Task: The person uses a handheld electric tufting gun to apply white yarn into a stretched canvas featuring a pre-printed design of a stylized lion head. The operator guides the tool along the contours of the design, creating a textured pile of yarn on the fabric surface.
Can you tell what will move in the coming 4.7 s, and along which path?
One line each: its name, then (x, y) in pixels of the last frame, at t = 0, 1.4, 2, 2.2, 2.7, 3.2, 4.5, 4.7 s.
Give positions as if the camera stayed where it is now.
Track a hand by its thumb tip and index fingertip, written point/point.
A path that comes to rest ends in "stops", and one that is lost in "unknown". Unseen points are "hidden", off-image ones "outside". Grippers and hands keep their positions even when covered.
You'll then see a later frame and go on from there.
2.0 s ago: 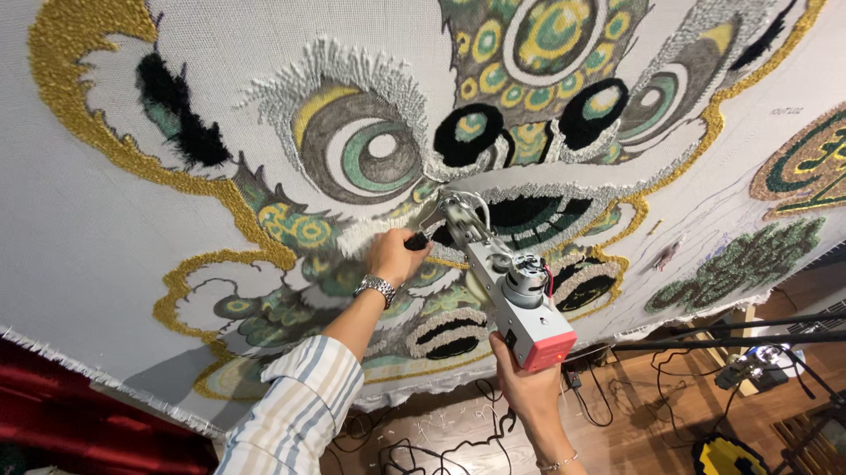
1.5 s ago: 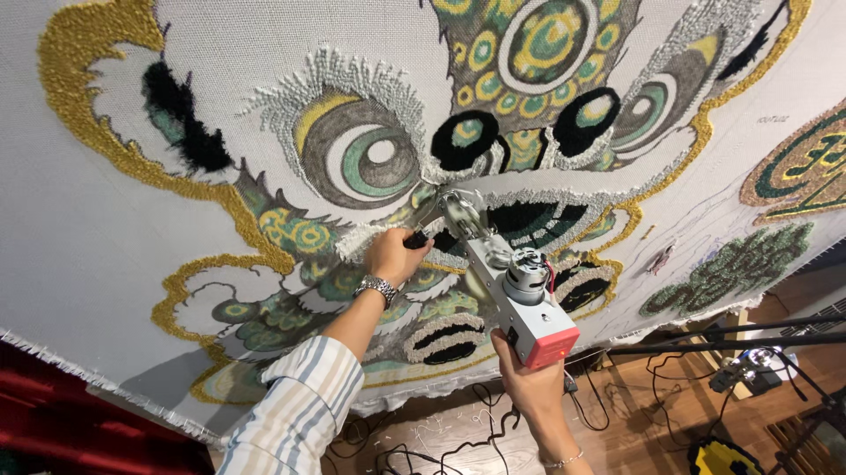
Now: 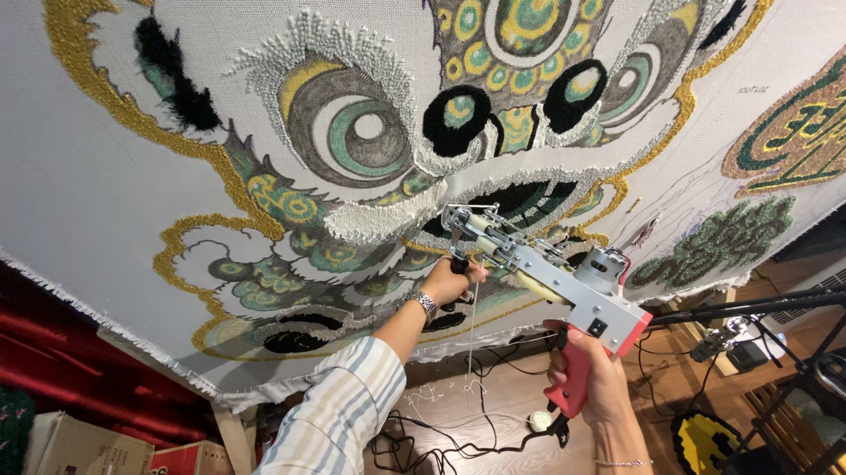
gray and pink tufting gun: (566, 293) (510, 275) (514, 270) (517, 269) (526, 267) (589, 283) (598, 309) (595, 306)
left hand: (483, 270)/(482, 275) (435, 244)/(414, 255) (436, 234)/(419, 248) (435, 232)/(418, 246) (444, 232)/(430, 244) (498, 252)/(500, 259) (434, 209)/(431, 212) (436, 218)/(434, 222)
right hand: (575, 334)/(552, 326) (492, 315)/(495, 324) (492, 312)/(496, 318) (496, 310)/(499, 318) (504, 312)/(506, 311) (598, 335)/(575, 320) (605, 368)/(579, 351) (603, 367)/(574, 349)

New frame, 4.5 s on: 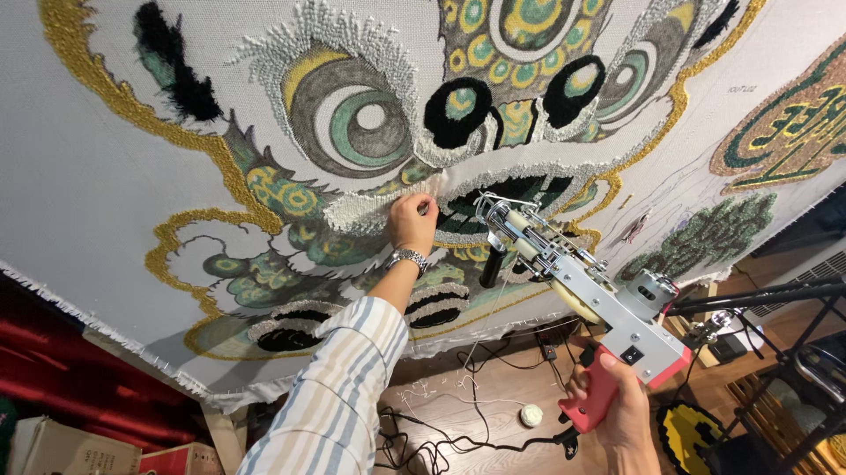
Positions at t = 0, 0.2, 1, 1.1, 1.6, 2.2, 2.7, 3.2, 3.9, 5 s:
gray and pink tufting gun: (598, 300) (594, 296) (584, 292) (584, 291) (582, 290) (578, 289) (582, 292) (580, 292) (578, 293) (574, 288)
left hand: (432, 201)/(430, 204) (435, 211)/(432, 214) (422, 212)/(416, 222) (419, 208)/(417, 215) (414, 214)/(412, 218) (426, 244)/(417, 248) (417, 223)/(415, 226) (423, 253)/(419, 256) (447, 251)/(443, 260) (474, 274)/(476, 273)
right hand: (605, 357)/(578, 341) (602, 356)/(573, 339) (596, 348)/(566, 336) (594, 348)/(571, 336) (592, 345)/(564, 334) (589, 345)/(560, 334) (591, 347)/(563, 339) (591, 347)/(562, 338) (589, 348)/(560, 339) (587, 343)/(569, 335)

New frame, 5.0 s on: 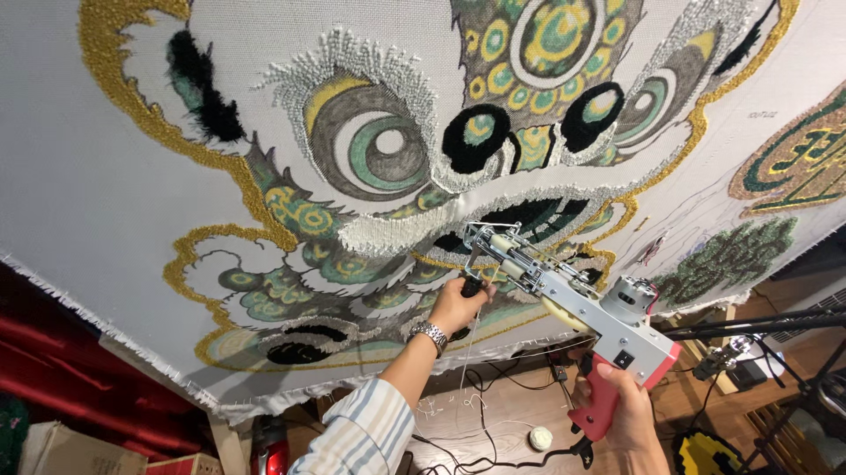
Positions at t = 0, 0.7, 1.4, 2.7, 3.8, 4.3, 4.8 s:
gray and pink tufting gun: (590, 310) (578, 309) (579, 311) (535, 287) (529, 284) (533, 278) (553, 284)
left hand: (488, 292)/(489, 291) (483, 301)/(476, 305) (487, 299)/(481, 301) (461, 263)/(455, 268) (452, 242)/(439, 257) (456, 235)/(446, 250) (483, 253)/(474, 241)
right hand: (604, 367)/(585, 358) (587, 366)/(564, 355) (594, 369)/(570, 358) (526, 333)/(520, 322) (514, 333)/(515, 336) (516, 328)/(518, 331) (544, 339)/(538, 318)

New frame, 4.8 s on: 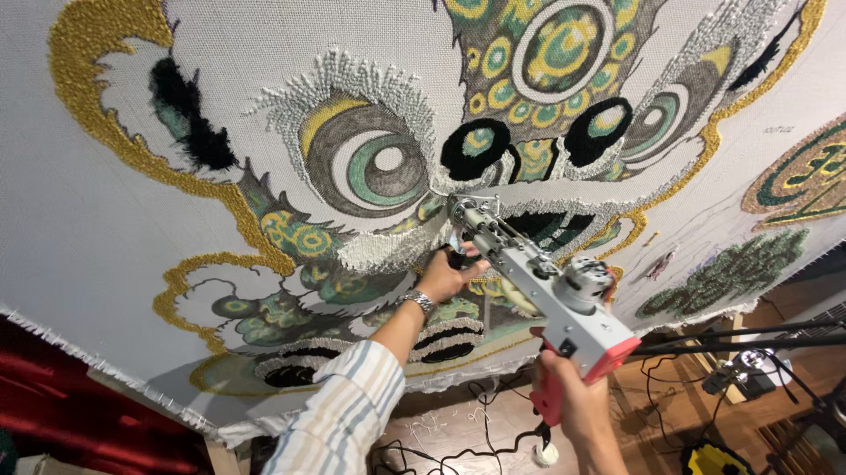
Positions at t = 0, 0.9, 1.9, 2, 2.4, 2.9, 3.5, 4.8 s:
gray and pink tufting gun: (555, 298) (591, 319) (562, 306) (552, 300) (523, 302) (530, 301) (535, 289) (620, 306)
left hand: (484, 266)/(475, 254) (501, 294)/(505, 294) (486, 287)/(479, 291) (482, 283)/(478, 285) (467, 266)/(464, 272) (467, 261)/(466, 266) (468, 247)/(466, 248) (517, 273)/(520, 275)
right hand: (547, 356)/(540, 334) (609, 386)/(597, 360) (563, 359)/(544, 348) (549, 355)/(537, 344) (511, 354)/(514, 351) (517, 353)/(518, 352) (524, 344)/(521, 345) (640, 379)/(598, 353)

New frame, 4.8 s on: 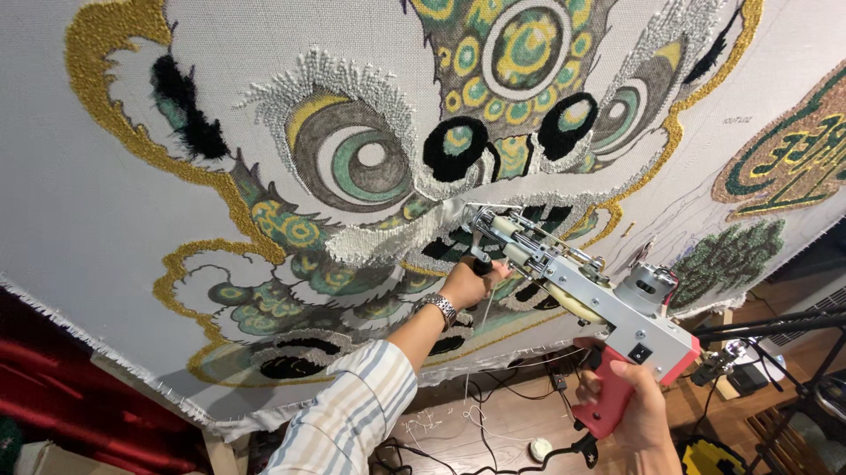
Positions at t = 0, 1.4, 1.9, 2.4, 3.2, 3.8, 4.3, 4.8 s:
gray and pink tufting gun: (601, 298) (553, 310) (512, 301) (505, 298) (513, 290) (517, 288) (520, 285) (525, 289)
left hand: (503, 270)/(507, 272) (479, 291)/(474, 296) (454, 271)/(451, 276) (445, 262)/(436, 275) (450, 251)/(444, 258) (451, 246)/(446, 254) (452, 242)/(443, 257) (456, 240)/(450, 253)
right hand: (618, 366)/(580, 344) (558, 360)/(546, 353) (496, 352)/(495, 341) (488, 346)/(488, 347) (496, 339)/(495, 340) (499, 336)/(497, 333) stops

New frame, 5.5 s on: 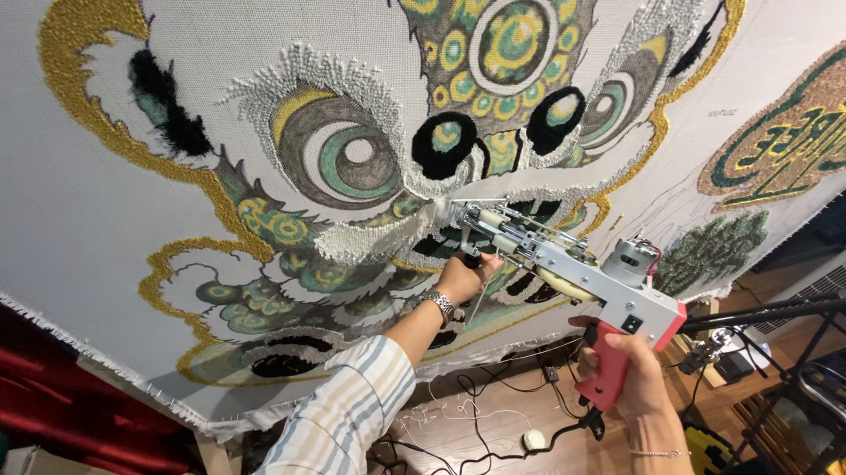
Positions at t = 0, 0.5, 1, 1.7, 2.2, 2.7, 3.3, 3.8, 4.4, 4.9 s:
gray and pink tufting gun: (595, 282) (585, 297) (560, 289) (549, 288) (509, 283) (512, 282) (517, 277) (512, 274) (530, 275) (595, 285)
left hand: (497, 264)/(494, 266) (490, 281)/(489, 285) (465, 288)/(469, 292) (465, 286)/(462, 290) (439, 258)/(426, 267) (439, 249)/(425, 263) (439, 245)/(428, 259) (439, 237)/(429, 252) (453, 240)/(448, 238) (499, 253)/(502, 257)
right hand: (612, 341)/(578, 323) (599, 355)/(570, 338) (569, 343)/(545, 333) (552, 336)/(540, 330) (495, 333)/(491, 330) (496, 331)/(492, 330) (501, 327)/(498, 327) (496, 324)/(498, 325) (517, 329)/(511, 316) (610, 344)/(574, 325)

